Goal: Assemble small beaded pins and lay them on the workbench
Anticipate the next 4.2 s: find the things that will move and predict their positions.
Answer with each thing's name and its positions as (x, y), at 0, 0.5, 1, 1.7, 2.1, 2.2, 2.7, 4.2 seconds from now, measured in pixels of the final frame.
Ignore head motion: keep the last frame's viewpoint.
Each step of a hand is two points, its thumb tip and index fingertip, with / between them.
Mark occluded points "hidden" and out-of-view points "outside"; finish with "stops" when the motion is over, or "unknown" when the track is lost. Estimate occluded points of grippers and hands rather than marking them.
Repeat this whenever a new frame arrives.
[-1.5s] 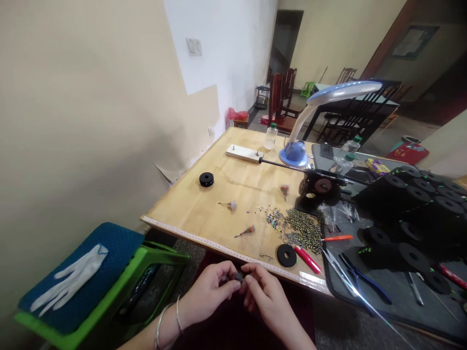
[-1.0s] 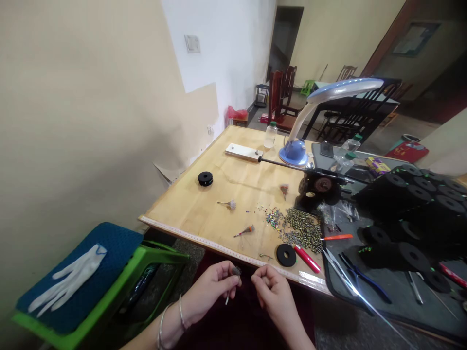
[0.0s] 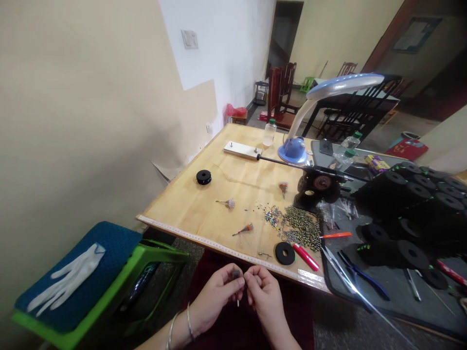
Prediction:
left hand: (247, 279)/(241, 282) (246, 273)/(239, 280) (244, 274)/(238, 280) (245, 276)/(239, 283) (247, 279)/(243, 287) (248, 281)/(243, 288) (246, 282)/(244, 287) (221, 231)/(228, 221)
right hand: (245, 270)/(247, 281) (248, 272)/(251, 285) (244, 275)/(249, 289) (244, 274)/(248, 287) (245, 274)/(246, 281) (245, 273)/(247, 282) (254, 268)/(254, 278) (258, 268)/(259, 275)

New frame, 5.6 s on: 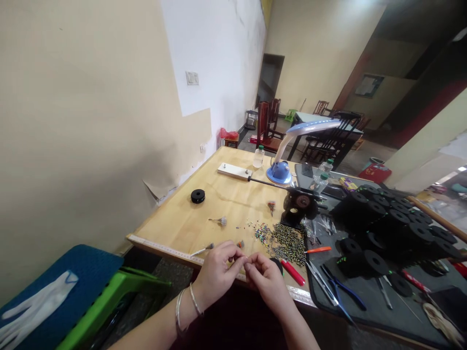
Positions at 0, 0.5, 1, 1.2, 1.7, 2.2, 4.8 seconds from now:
light gray-headed pin bundle: (221, 222) (221, 222) (221, 222) (221, 221) (228, 224) (241, 280) hidden
right hand: (245, 261)/(246, 267) (256, 265)/(257, 274) (257, 265)/(257, 273) (257, 268)/(257, 276) (260, 271)/(257, 279) (250, 282)/(247, 289) unknown

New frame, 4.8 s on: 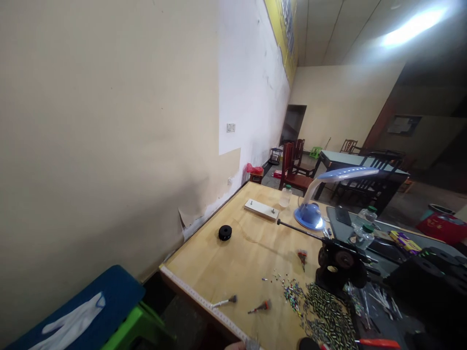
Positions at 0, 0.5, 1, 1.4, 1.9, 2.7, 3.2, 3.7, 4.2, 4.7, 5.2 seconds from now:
light gray-headed pin bundle: hidden hidden (248, 336) (247, 345) (246, 345) outside outside outside outside outside outside

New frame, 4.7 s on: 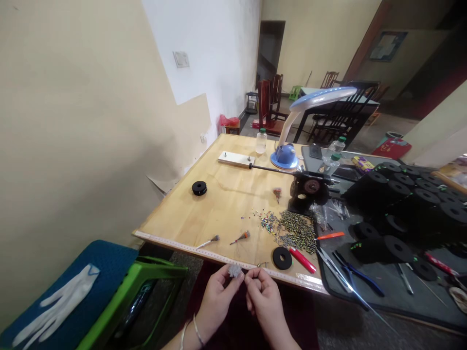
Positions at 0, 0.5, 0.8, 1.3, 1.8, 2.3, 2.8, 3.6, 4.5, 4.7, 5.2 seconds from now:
light gray-headed pin bundle: (235, 271) (233, 272) (233, 271) (234, 269) (229, 279) (215, 278) (204, 261) (196, 249) (223, 241) (221, 220) (223, 220)
left hand: (245, 274)/(244, 278) (244, 273)/(240, 283) (244, 274)/(239, 284) (245, 273)/(245, 272) (247, 277)/(242, 282) (235, 282)/(228, 291) (220, 264)/(218, 268) (210, 249)/(211, 251) (240, 244)/(236, 249) (229, 225)/(227, 227) (234, 224)/(236, 220)
right hand: (245, 273)/(247, 283) (253, 268)/(253, 277) (254, 268)/(254, 278) (250, 273)/(253, 280) (249, 273)/(251, 280) (238, 286)/(235, 290) (245, 268)/(244, 271) (255, 255)/(253, 258) (241, 253)/(243, 264) (255, 246)/(256, 256) (268, 249)/(266, 251)

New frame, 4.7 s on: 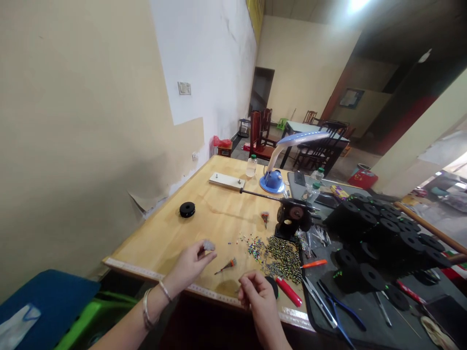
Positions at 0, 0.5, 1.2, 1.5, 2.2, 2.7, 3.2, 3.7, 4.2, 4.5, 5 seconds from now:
metal thread snips: (319, 300) (319, 300) (319, 300) (317, 296) (324, 302) (267, 334) (267, 335) (267, 338) (268, 329) (302, 313) (311, 301)
left hand: (216, 252)/(214, 254) (221, 250)/(224, 246) (260, 304)/(253, 315) (257, 304)/(251, 311) (256, 302)/(250, 311) (251, 310)/(251, 320) (251, 317)/(253, 328) (251, 321)/(253, 330) (252, 322)/(253, 335) (253, 318)/(251, 332) (240, 310)/(236, 309)
right hand: (242, 276)/(242, 287) (254, 278)/(252, 281) (276, 296)/(271, 298) (317, 300)/(316, 296) (317, 308)/(321, 317) (269, 325)/(257, 342) (272, 322)/(259, 340) (270, 325)/(259, 344) (269, 324)/(263, 345) (297, 312)/(296, 309) (313, 301)/(313, 298)

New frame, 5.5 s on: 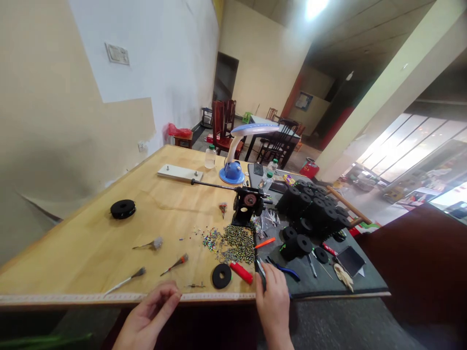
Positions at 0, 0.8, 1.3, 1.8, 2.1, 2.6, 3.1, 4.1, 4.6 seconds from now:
thin line with small beads: (196, 286) (174, 299) hidden hidden hidden hidden hidden hidden hidden
left hand: (179, 299)/(176, 294) (170, 288)/(174, 281) (154, 292)/(155, 295) (149, 286)/(152, 286) (133, 314)/(145, 308) (136, 333)/(152, 324) (136, 330)/(152, 317) (143, 330)/(160, 296) (146, 329)/(159, 296)
right hand: (258, 272)/(257, 264) (183, 293)/(178, 302) (193, 274)/(191, 283) (181, 284)/(178, 292) (174, 288)/(171, 297) (169, 291)/(167, 301) (165, 290)/(164, 300) (193, 296)/(188, 306) (206, 287)/(202, 299)

